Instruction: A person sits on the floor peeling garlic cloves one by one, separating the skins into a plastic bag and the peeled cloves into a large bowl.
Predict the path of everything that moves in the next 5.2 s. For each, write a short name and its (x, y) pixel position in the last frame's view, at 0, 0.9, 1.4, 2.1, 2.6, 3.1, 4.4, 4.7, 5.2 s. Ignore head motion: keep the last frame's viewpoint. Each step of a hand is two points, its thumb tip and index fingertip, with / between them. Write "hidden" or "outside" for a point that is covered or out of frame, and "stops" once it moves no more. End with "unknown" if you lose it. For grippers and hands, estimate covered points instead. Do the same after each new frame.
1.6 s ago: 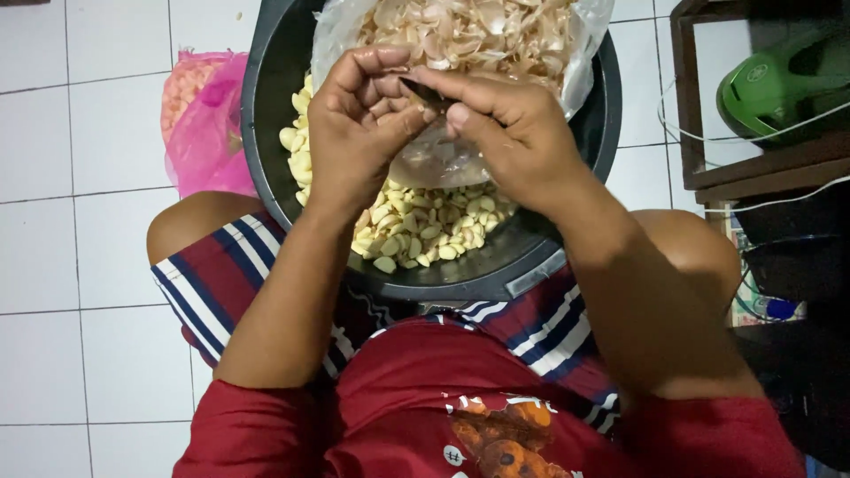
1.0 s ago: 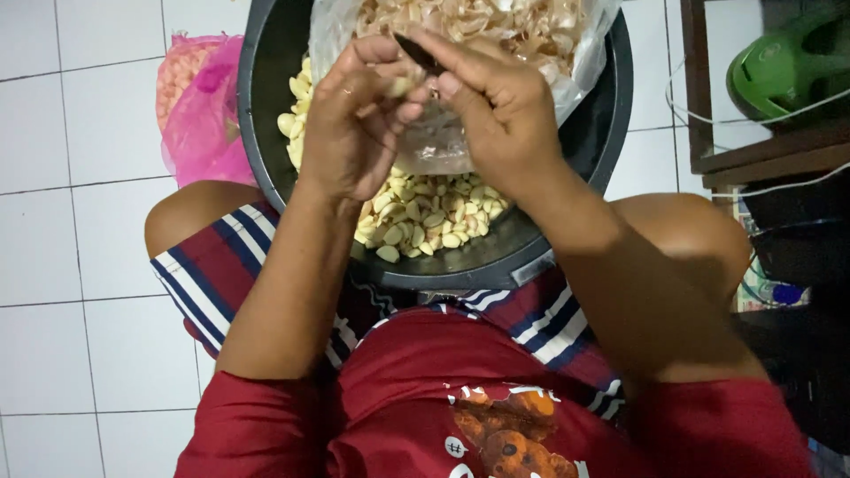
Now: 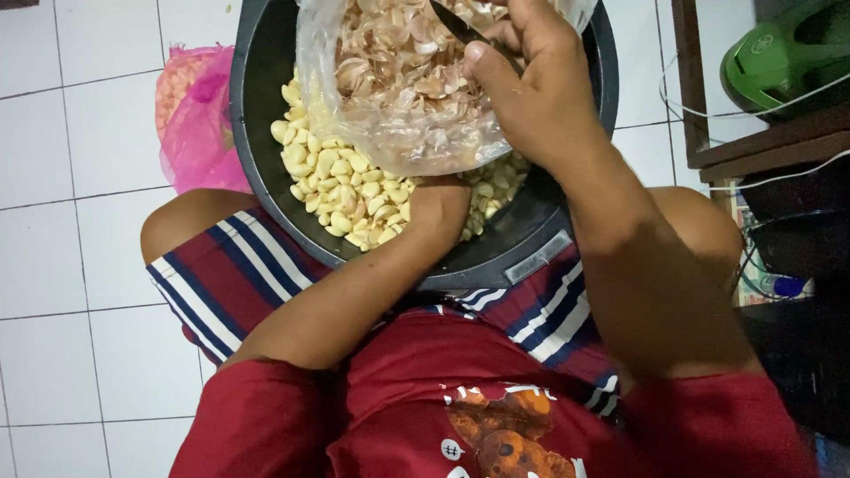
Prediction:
small knife with green handle: (464, 29) (401, 98) (409, 93) (403, 81) (437, 128) (439, 126) (489, 44) (495, 53) (465, 25)
garlic clove: hidden (386, 75) (384, 81) (375, 61) (373, 51) (391, 66) hidden hidden hidden
left hand: (459, 193)/(460, 197) (391, 95)/(380, 73) (393, 97)/(373, 96) (387, 74)/(380, 37) (372, 64)/(362, 35) (388, 81)/(356, 37) (484, 209)/(477, 212) (482, 208)/(476, 214) (478, 204)/(492, 201)
right hand: (478, 55)/(474, 1) (413, 119)/(390, 59) (420, 118)/(406, 73) (420, 101)/(402, 34) (417, 86)/(410, 13) (421, 83)/(404, 33) (464, 59)/(471, 55) (468, 73)/outside (463, 50)/outside

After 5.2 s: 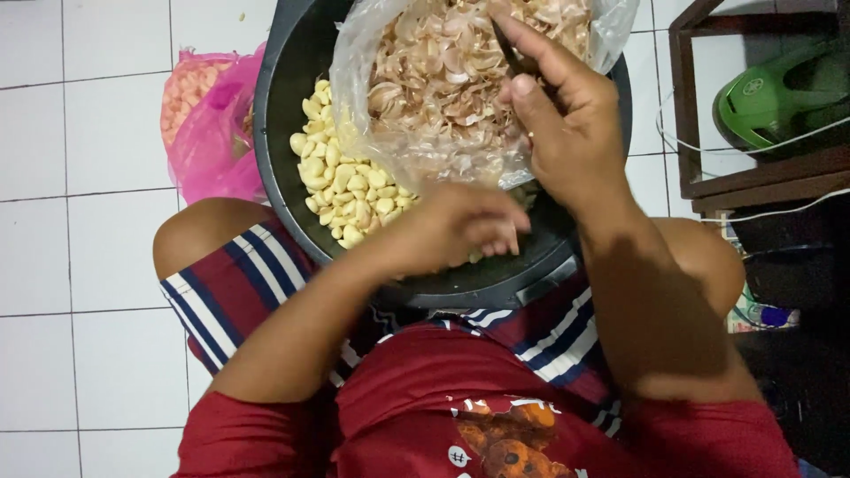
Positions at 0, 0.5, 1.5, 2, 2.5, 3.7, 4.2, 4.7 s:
small knife with green handle: (514, 60) (455, 110) (456, 109) (490, 103) (450, 88) (447, 83) (532, 24) (524, 43)
clear plastic bag of garlic skins: (458, 82) (458, 82) (458, 82) (458, 82) (458, 82) (458, 82) (464, 77) (488, 65)
garlic clove: hidden (420, 85) (416, 79) (427, 75) (432, 82) (433, 102) hidden hidden
left hand: (502, 226)/(515, 224) (420, 98)/(422, 69) (434, 83)/(440, 62) (448, 87)/(448, 43) (439, 98)/(424, 82) (422, 91)/(422, 62) (454, 150)/(447, 142) (429, 173)/(430, 171)
right hand: (509, 83)/(508, 20) (463, 134)/(446, 73) (465, 117)/(470, 41) (491, 89)/(481, 38) (461, 118)/(451, 64) (460, 100)/(442, 49) (551, 48)/outside (483, 141)/(445, 111)

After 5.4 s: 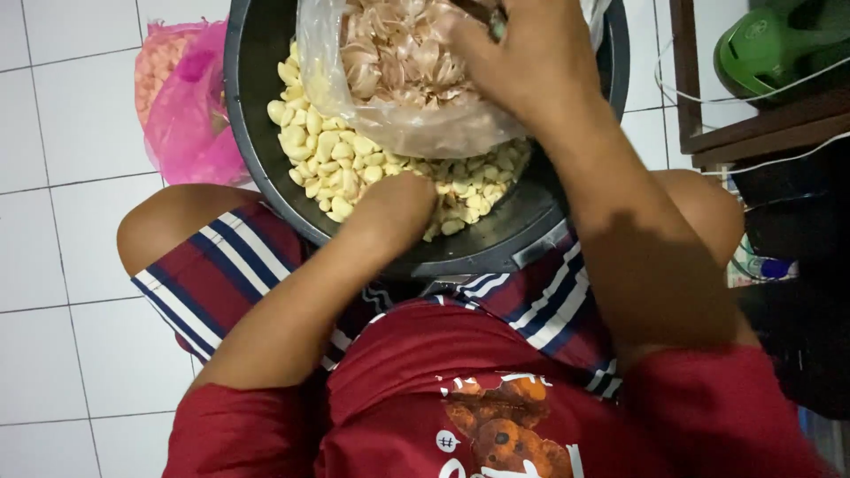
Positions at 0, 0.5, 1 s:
small knife with green handle: (481, 13) (510, 16) (557, 37)
clear plastic bag of garlic skins: (418, 64) (428, 65) (456, 64)
left hand: (423, 210)/(415, 211) (465, 188)/(469, 167) (432, 201)/(444, 207)
right hand: (456, 34)/(478, 12) (481, 22)/(508, 2) (532, 55)/(543, 4)

